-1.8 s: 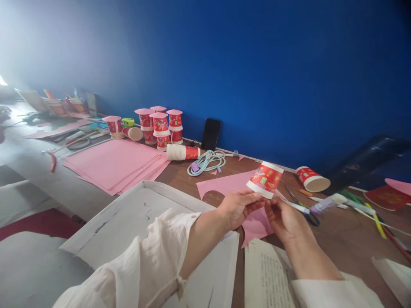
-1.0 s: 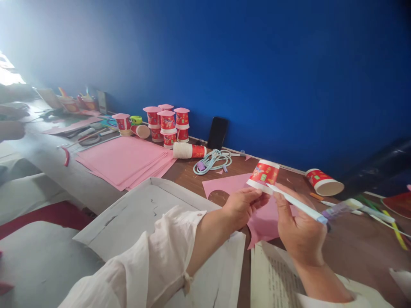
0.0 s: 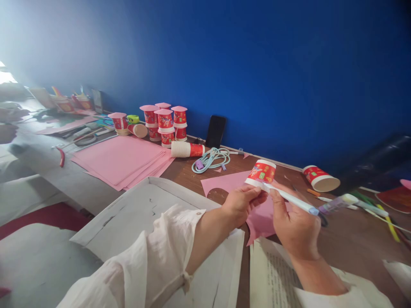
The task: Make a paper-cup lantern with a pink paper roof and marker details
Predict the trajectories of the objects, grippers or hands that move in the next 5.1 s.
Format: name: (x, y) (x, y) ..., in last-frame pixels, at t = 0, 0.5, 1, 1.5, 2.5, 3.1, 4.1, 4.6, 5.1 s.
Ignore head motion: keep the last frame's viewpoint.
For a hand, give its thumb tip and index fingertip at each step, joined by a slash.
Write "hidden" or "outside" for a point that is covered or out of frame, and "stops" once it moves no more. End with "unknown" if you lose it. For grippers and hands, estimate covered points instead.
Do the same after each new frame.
white marker pen: (290, 198) (293, 200) (310, 203) (310, 206) (296, 202) (294, 200) (294, 200) (296, 200) (299, 201)
right hand: (273, 194)/(271, 185) (275, 195)/(273, 185) (287, 194)/(285, 184) (289, 196)/(289, 182) (275, 195)/(275, 185) (274, 194)/(274, 187) (275, 194)/(274, 187) stops

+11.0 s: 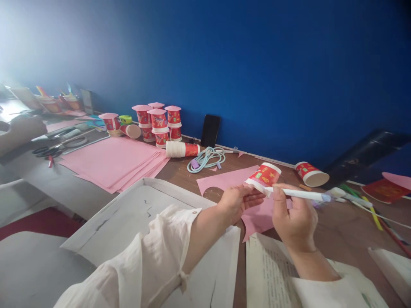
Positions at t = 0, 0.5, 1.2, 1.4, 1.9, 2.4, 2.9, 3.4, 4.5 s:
left hand: (253, 187)/(260, 187) (255, 187)/(262, 187) (259, 185)/(262, 187) (261, 185)/(262, 187) (262, 185)/(263, 187) (262, 185)/(262, 188) (265, 187)/(263, 189) (266, 188)/(264, 189) (268, 190)/(266, 194)

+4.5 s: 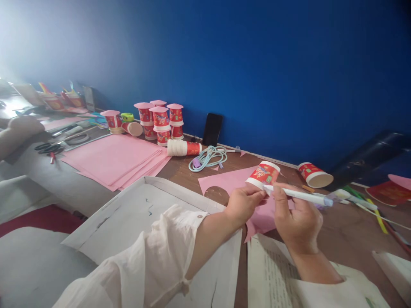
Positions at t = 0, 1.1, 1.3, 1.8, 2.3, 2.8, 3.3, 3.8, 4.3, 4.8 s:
white marker pen: (297, 194) (301, 193) (299, 194) (311, 199) (304, 197) (297, 196) (320, 202) (300, 197) stops
left hand: (272, 191)/(270, 194) (271, 188)/(269, 192) (272, 189)/(270, 193) (273, 189)/(270, 194) (275, 190)/(271, 195) (273, 190)/(270, 194) (261, 184)/(265, 185) (259, 183)/(264, 183) stops
right hand: (278, 189)/(275, 185) (279, 189)/(277, 184) (278, 190)/(276, 185) (286, 191)/(285, 183) (281, 190)/(280, 184) (276, 191)/(274, 186) (290, 191)/(289, 183) (278, 191)/(276, 184) stops

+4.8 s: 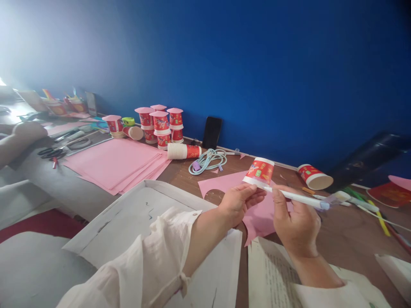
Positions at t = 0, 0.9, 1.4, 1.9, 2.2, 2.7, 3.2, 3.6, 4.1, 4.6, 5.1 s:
white marker pen: (295, 197) (296, 197) (297, 196) (296, 196) (294, 195) (292, 195) (289, 194) (305, 199) (303, 200) (298, 197) (298, 197)
right hand: (276, 192)/(274, 186) (274, 192)/(272, 186) (276, 191)/(275, 183) (274, 191)/(272, 185) (274, 190)/(270, 183) (272, 190)/(270, 184) (269, 189)/(267, 183) (284, 190)/(283, 179) (282, 192)/(280, 184) (280, 192)/(278, 184) (278, 192)/(276, 185)

